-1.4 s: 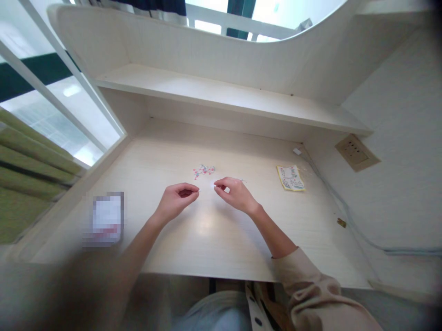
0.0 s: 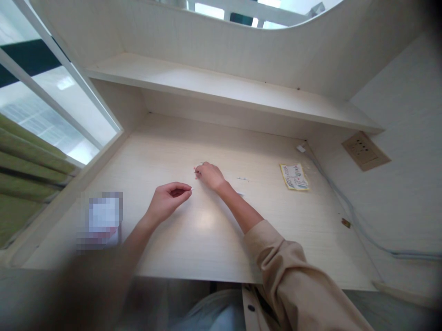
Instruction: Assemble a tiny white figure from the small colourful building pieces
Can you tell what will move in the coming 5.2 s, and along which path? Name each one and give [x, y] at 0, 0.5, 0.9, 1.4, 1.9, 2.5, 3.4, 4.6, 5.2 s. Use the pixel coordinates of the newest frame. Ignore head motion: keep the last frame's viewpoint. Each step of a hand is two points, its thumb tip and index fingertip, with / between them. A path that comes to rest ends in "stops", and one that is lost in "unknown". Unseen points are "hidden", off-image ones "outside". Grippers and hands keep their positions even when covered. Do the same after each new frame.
thin white building-piece assembly: [191, 189] [191, 190] [192, 190] [197, 189] [229, 186] [247, 185] stops
tiny white building piece: hidden hidden hidden hidden [225, 168] [250, 176] [250, 183] [251, 186] [252, 187]
left hand: [193, 192]/[191, 189] [192, 193]/[190, 190] [193, 193]/[191, 190] [198, 192]/[195, 188] [229, 189]/[227, 186] [249, 189]/[245, 184] [249, 189]/[244, 185] stops
right hand: [198, 174]/[197, 175] [197, 174]/[198, 174] [198, 170]/[199, 175] [200, 169]/[194, 170] [229, 172]/[223, 170] [253, 178]/[248, 177] [252, 185]/[248, 183] [253, 188]/[249, 185] [253, 188]/[250, 186]

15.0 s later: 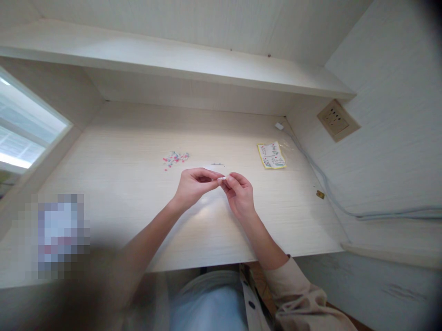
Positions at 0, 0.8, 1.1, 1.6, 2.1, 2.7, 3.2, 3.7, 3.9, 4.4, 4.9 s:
left hand: [223, 183]/[219, 180] [224, 183]/[219, 180] [224, 183]/[219, 180] [224, 184]/[219, 181] [223, 184]/[219, 181] [224, 184]/[219, 181] [224, 184]/[219, 181] [224, 188]/[219, 182] [224, 190]/[219, 182] stops
right hand: [228, 179]/[232, 175] [228, 179]/[233, 176] [228, 178]/[233, 177] [229, 179]/[233, 177] [228, 179]/[232, 177] [228, 178]/[232, 177] [229, 178]/[233, 177] [230, 181]/[234, 182] [231, 183]/[235, 184] stops

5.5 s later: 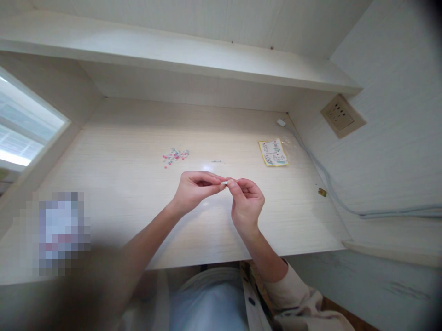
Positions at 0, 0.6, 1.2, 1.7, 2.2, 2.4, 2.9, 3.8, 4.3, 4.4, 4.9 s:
left hand: [226, 189]/[222, 185] [228, 188]/[225, 186] [230, 189]/[226, 187] [231, 190]/[227, 187] [232, 190]/[228, 187] [232, 191]/[230, 185] [234, 190]/[231, 182] [232, 190]/[227, 182] [233, 190]/[228, 182] stops
right hand: [231, 182]/[236, 183] [235, 182]/[239, 183] [237, 183]/[242, 183] [237, 185]/[242, 184] [237, 185]/[243, 185] [238, 185]/[244, 185] [239, 186]/[245, 187] [240, 186]/[247, 188] stops

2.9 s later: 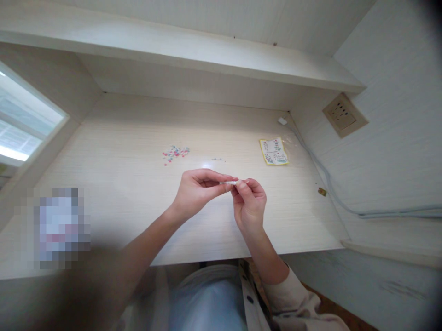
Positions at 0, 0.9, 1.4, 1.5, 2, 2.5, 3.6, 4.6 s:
right hand: [239, 184]/[245, 185] [240, 184]/[247, 186] [241, 183]/[248, 184] [242, 184]/[248, 185] [242, 184]/[249, 186] [242, 184]/[249, 186] [244, 186]/[252, 189] [244, 189]/[254, 195]

